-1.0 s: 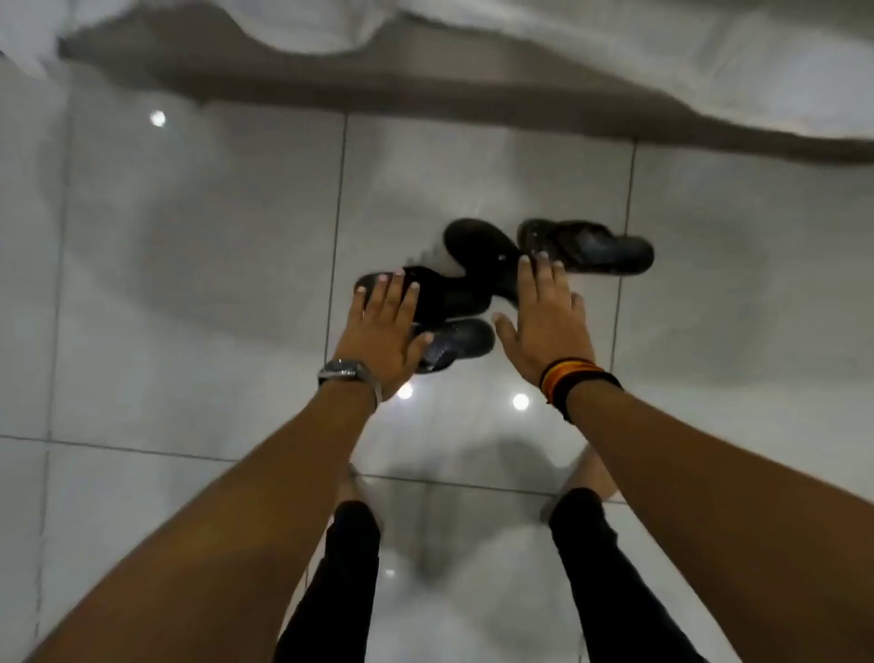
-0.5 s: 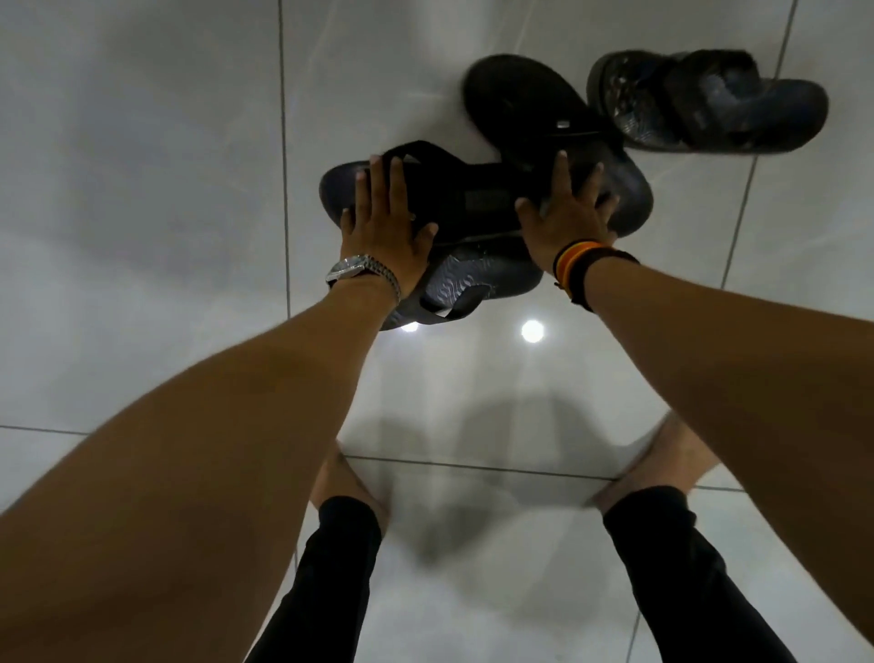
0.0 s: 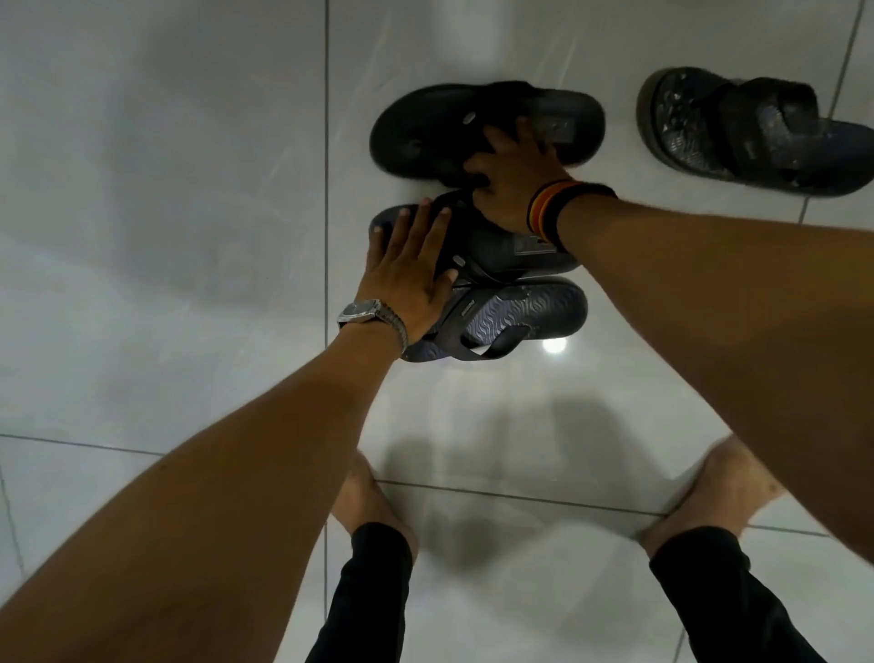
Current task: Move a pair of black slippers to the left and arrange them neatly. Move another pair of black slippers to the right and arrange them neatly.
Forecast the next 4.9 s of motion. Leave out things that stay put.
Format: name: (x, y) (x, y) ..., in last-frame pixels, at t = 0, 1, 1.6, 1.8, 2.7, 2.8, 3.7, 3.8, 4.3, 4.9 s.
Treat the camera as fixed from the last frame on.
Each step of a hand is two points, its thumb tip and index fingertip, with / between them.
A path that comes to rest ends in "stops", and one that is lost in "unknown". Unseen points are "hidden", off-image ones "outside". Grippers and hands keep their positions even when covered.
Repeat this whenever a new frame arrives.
black flip-flop with silver emblem: (471, 239) (364, 191) (358, 206) (363, 209) (363, 209) (363, 209) (363, 209) (363, 209) (363, 209) (352, 213)
black flip-flop with silver emblem: (488, 133) (472, 185) (454, 223) stops
black flip-flop with patterned footbed: (489, 320) (489, 320) (489, 320) (535, 344) (629, 252) (632, 253) (649, 276) (645, 278) (687, 210) (682, 214)
black flip-flop with patterned footbed: (762, 134) (762, 134) (762, 134) (762, 134) (798, 247) (805, 227) (757, 259) (755, 261) (775, 212) (766, 226)
left hand: (448, 270)/(438, 211) (395, 306)/(387, 254) (399, 334)/(387, 283) (489, 407)/(489, 339) (625, 294)/(618, 241) (630, 275)/(620, 221) (640, 332)/(628, 240) (629, 346)/(627, 247) (656, 269)/(694, 166) (389, 301)/(357, 208)
right hand: (477, 193)/(468, 163) (451, 237)/(466, 150) (555, 244)/(591, 168) (693, 234)/(737, 152) (782, 240)/(831, 213) (756, 252)/(804, 193) (733, 312)/(751, 255) (727, 314)/(742, 254) (753, 276)/(749, 221) (501, 298)/(491, 223)

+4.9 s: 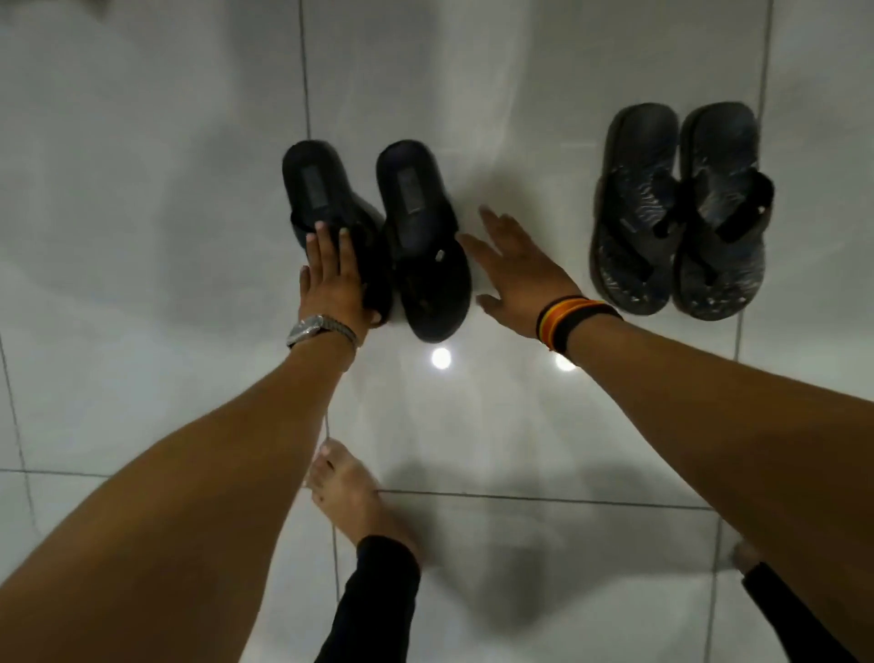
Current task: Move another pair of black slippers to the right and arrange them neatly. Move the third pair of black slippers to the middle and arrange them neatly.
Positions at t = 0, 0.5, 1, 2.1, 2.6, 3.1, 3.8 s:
black flip-flop with silver emblem: (336, 232) (342, 244) (333, 243) (197, 226) (227, 258) (227, 258) hidden
black flip-flop with silver emblem: (425, 241) (420, 232) (411, 227) (277, 231) (290, 231) stops
black flip-flop with patterned footbed: (635, 209) (635, 209) (635, 209) (635, 209) (635, 209) (657, 195) (780, 201)
black flip-flop with patterned footbed: (721, 211) (721, 211) (721, 211) (721, 211) (721, 211) (752, 211) outside
left hand: (376, 311)/(339, 227) (349, 330)/(348, 269) (351, 337)/(332, 251) (223, 308)/(203, 230) (443, 304)/(425, 214) (689, 281)/(690, 190) (830, 279)/(841, 197)
right hand: (478, 296)/(461, 229) (422, 302)/(430, 238) (416, 315)/(412, 237) (281, 315)/(270, 248) (538, 276)/(553, 214) (743, 275)/(743, 221) outside

